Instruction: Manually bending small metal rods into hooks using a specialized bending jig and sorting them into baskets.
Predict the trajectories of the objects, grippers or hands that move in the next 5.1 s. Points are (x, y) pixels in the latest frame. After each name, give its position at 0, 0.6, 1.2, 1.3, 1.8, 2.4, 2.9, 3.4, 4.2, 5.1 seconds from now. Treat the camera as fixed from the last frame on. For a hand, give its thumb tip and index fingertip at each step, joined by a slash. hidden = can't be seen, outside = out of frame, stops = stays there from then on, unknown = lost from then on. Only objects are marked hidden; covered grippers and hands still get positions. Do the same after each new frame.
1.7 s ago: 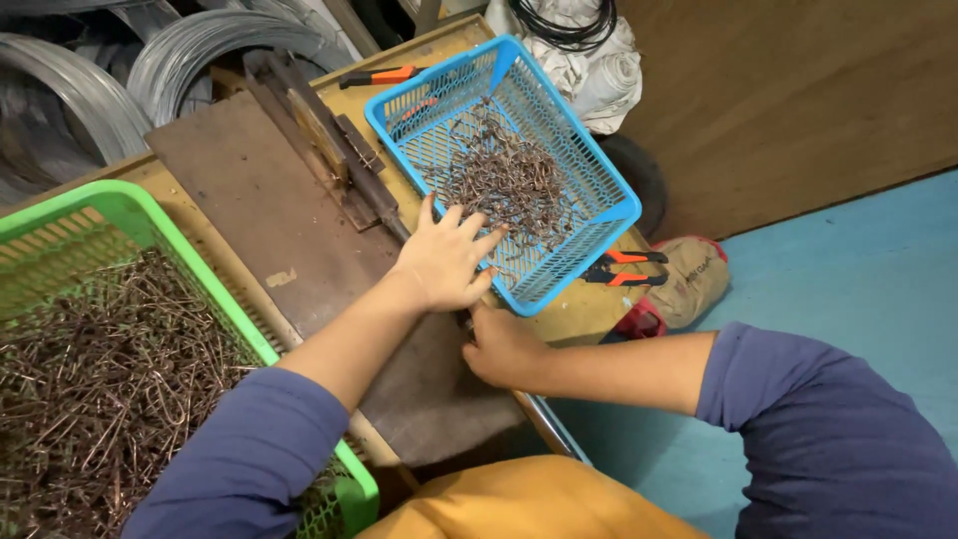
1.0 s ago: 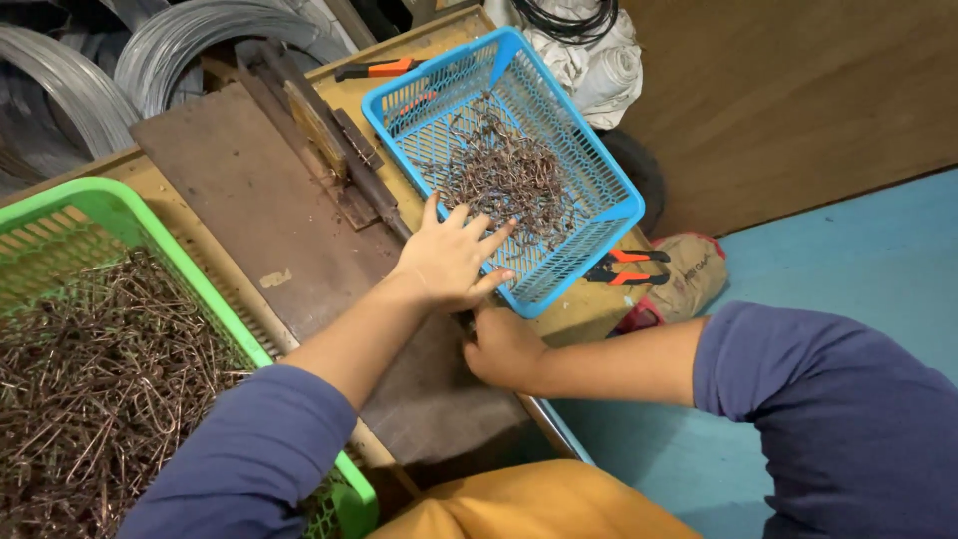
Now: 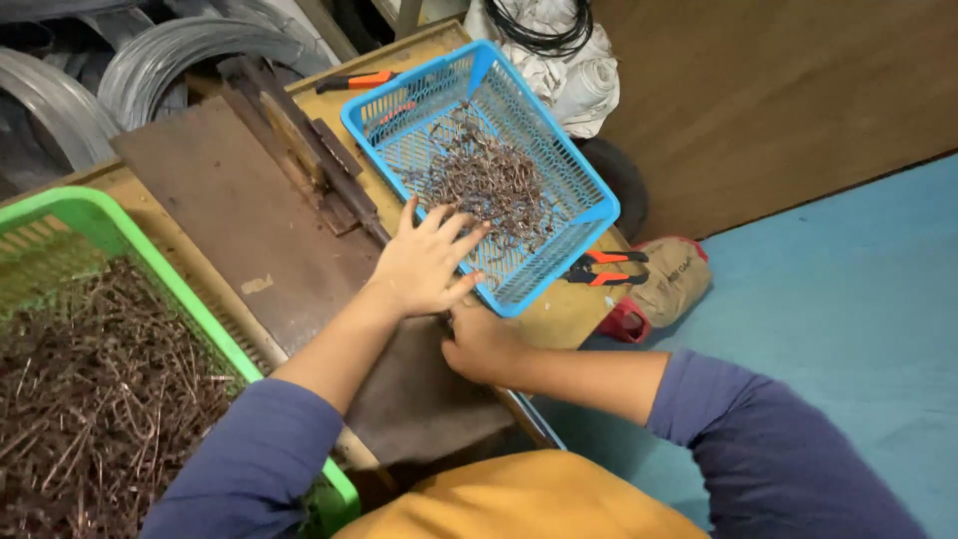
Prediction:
long steel lever handle of the bending jig: (403, 266) (419, 287) (417, 281) (425, 275) (434, 212) (410, 271) (413, 270) (413, 268) (406, 261) (403, 262)
small copper wire hook: hidden hidden (314, 182) (315, 183) (349, 206) (315, 218) (278, 325) hidden hidden hidden
left hand: (484, 277)/(483, 230) (441, 225)/(439, 205) (295, 185)/(281, 187) (300, 188)/(288, 190) (329, 224)/(327, 217) (297, 246)/(294, 245) (245, 343)/(231, 354) (271, 227)/(164, 159) (207, 360)/(120, 336) (186, 405)/(178, 373)
right hand: (439, 336)/(448, 318) (435, 335)/(429, 274) (445, 350)/(432, 277) (457, 345)/(435, 266) (466, 273)/(431, 183) (444, 344)/(434, 275) (439, 335)/(437, 279) (441, 333)/(437, 278) (444, 332)/(428, 271) (441, 330)/(428, 261)

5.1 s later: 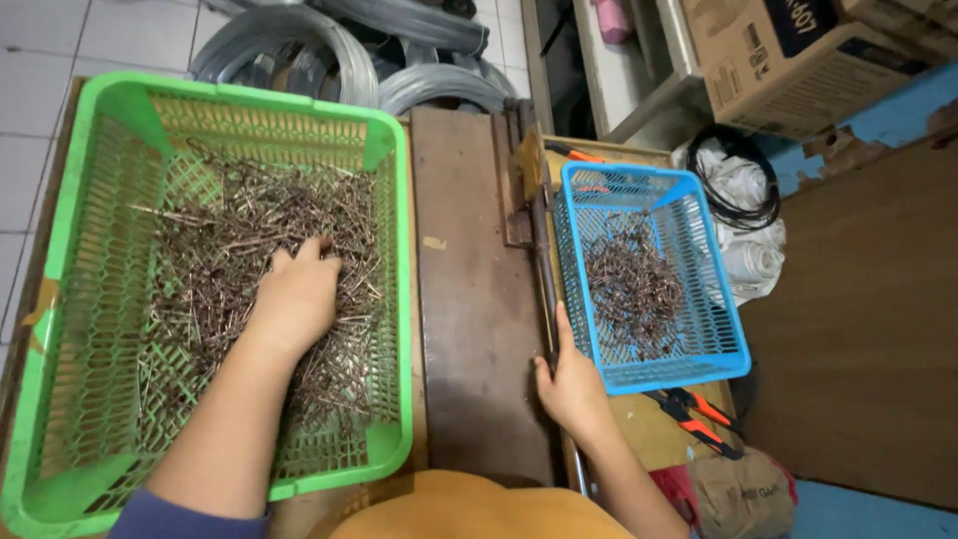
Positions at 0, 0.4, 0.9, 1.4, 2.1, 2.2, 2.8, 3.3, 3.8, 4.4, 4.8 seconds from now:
small copper wire hook: hidden hidden hidden hidden (332, 253) (333, 254) (330, 244) (347, 263) (349, 256) (349, 234) (365, 236)
left hand: (327, 297)/(335, 273) (301, 275)/(332, 258) (319, 234)/(306, 192) (273, 200)/(303, 215) (331, 224)/(351, 208) (332, 223)/(351, 207) (324, 226)/(310, 218) (350, 251)/(339, 228) (346, 251)/(348, 228) (344, 244)/(343, 227) (360, 251)/(358, 231)

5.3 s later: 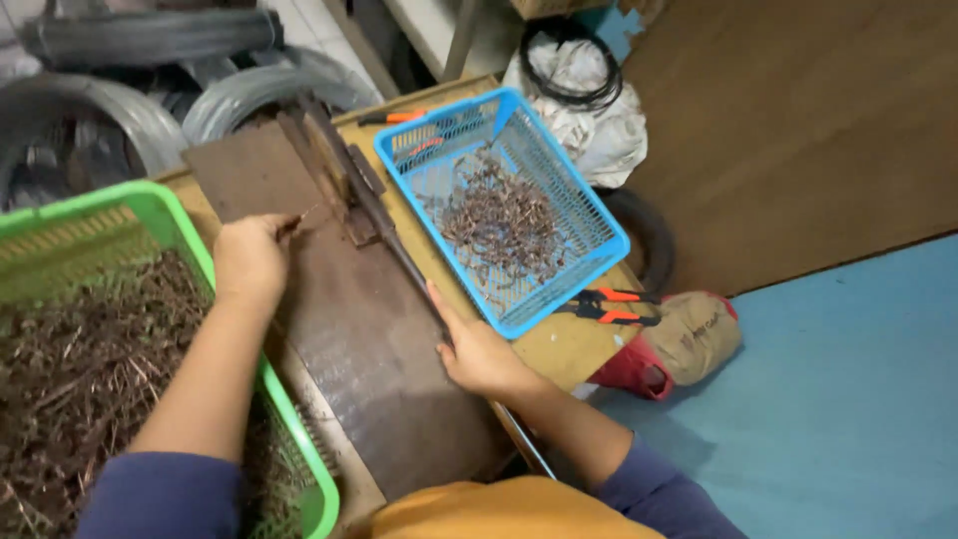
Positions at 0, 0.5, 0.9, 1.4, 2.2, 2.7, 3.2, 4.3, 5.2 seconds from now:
small copper wire hook: (302, 219) (309, 208) (309, 208) (334, 191) (345, 189) (351, 184) (345, 171) stops
left hand: (286, 229)/(298, 217) (297, 224)/(301, 213) (309, 225)/(311, 214) (330, 202)/(324, 183) (333, 197)/(328, 181) (331, 197)/(319, 174) (482, 286)/(485, 223) (483, 285)/(489, 238) (483, 280)/(494, 240)
right hand: (441, 350)/(430, 286) (450, 328)/(432, 254) (447, 323)/(428, 252) (446, 323)/(428, 251) (438, 339)/(421, 269) (439, 339)/(422, 274) (435, 332)/(437, 293) (421, 336)/(443, 344) (431, 330)/(448, 343)

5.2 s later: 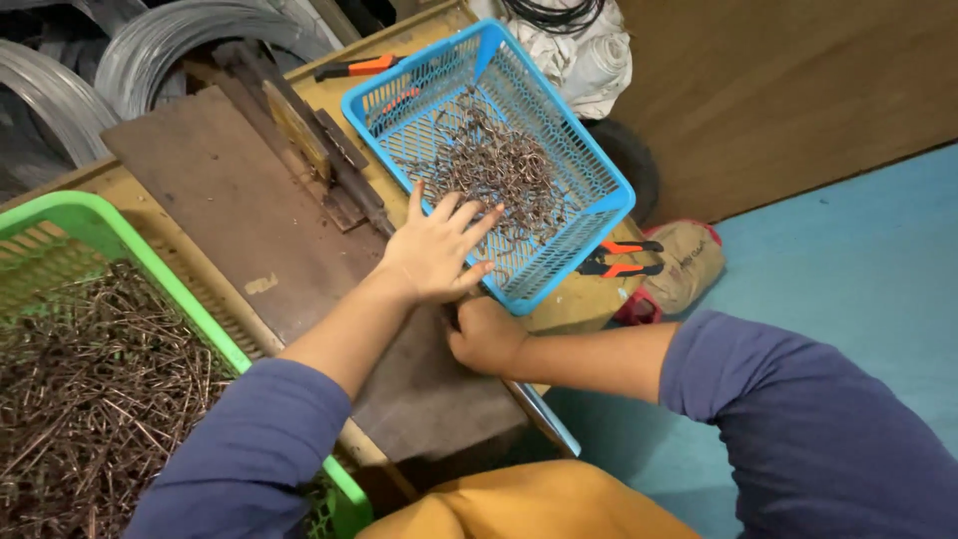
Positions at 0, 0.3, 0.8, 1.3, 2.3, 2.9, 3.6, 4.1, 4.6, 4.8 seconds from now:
small copper wire hook: (337, 166) (337, 166) (337, 166) (306, 183) (267, 248) hidden hidden hidden hidden hidden
left hand: (495, 264)/(499, 213) (494, 274)/(494, 213) (275, 183)/(240, 162) (289, 182)/(279, 183) (227, 252)/(228, 252) (268, 219)/(177, 153) (248, 400)/(142, 369) (224, 406)/(193, 355) (196, 429)/(190, 378) (161, 453)/(193, 413)
right hand: (441, 319)/(460, 328) (430, 313)/(444, 318) (437, 329)/(430, 266) (454, 335)/(425, 260) (444, 333)/(424, 267) (446, 332)/(427, 267) (446, 332)/(428, 265) (451, 318)/(431, 254) stops

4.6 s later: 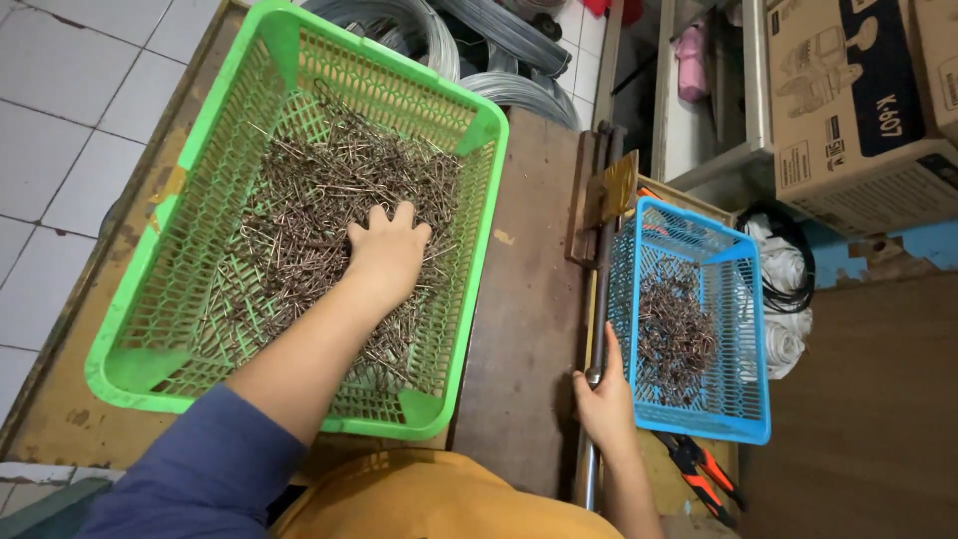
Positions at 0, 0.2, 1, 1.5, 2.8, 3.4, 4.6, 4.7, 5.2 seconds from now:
long steel lever handle of the bending jig: (600, 311) (601, 310) (600, 315) (601, 316) (602, 314) (602, 326) (680, 302) (679, 301) (649, 316)
small copper wire hook: hidden hidden (401, 207) (390, 190) (409, 178) (537, 208) (571, 207) (575, 207) (588, 210)
left hand: (392, 269)/(417, 242) (386, 258)/(412, 259) (389, 226)/(398, 176) (389, 210)/(396, 188) (390, 208)/(389, 194) (503, 216)/(504, 207) (542, 209)/(550, 204) (548, 213)/(556, 206) (569, 213)/(574, 192)
right hand: (581, 376)/(609, 323) (582, 374)/(609, 322) (580, 376)/(609, 325) (582, 375)/(608, 326) (578, 376)/(610, 324) (574, 375)/(617, 323) (667, 360)/(680, 297) (666, 360)/(680, 296) (636, 369)/(654, 310)

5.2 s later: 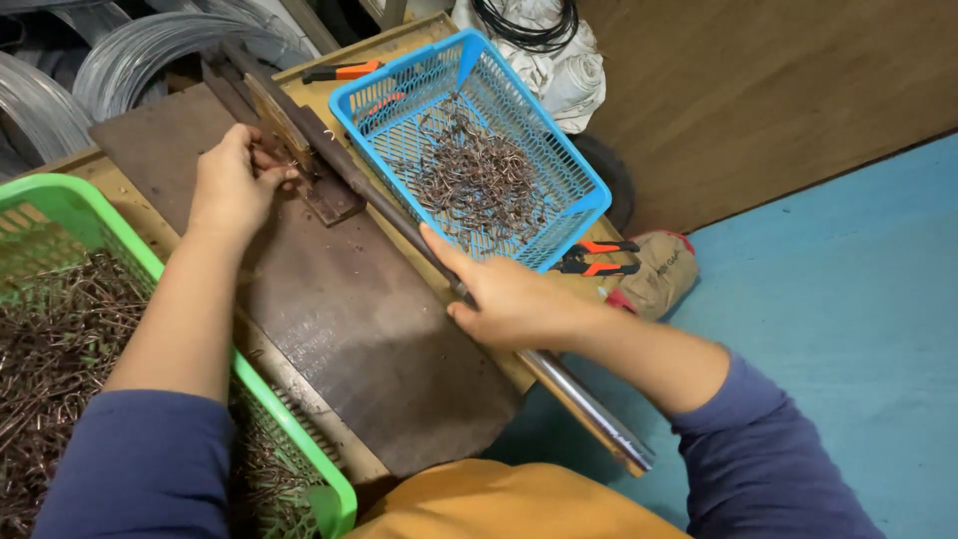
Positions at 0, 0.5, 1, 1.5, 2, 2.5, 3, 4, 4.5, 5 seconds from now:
long steel lever handle of the bending jig: (422, 247) (408, 253) (406, 258) (413, 262) (407, 252) (396, 248) (403, 252) (408, 248) (406, 260) (420, 245)
small copper wire hook: (299, 162) (311, 149) (311, 148) (312, 147) (312, 147) (312, 147) (312, 147) (312, 147) (293, 162) (295, 172)
left hand: (292, 176)/(273, 152) (291, 172)/(269, 146) (292, 169)/(271, 142) (427, 219)/(419, 174) (486, 245)/(469, 199) (483, 244)/(474, 203) (481, 240)/(475, 200) (452, 208)/(441, 172) (266, 155)/(269, 167) (278, 171)/(274, 169)
right hand: (452, 309)/(424, 231) (439, 325)/(418, 250) (432, 324)/(411, 252) (434, 318)/(424, 246) (423, 333)/(435, 278) (432, 308)/(439, 288) (435, 311)/(443, 293) (430, 306)/(431, 273) (432, 322)/(414, 259) (455, 316)/(425, 231)

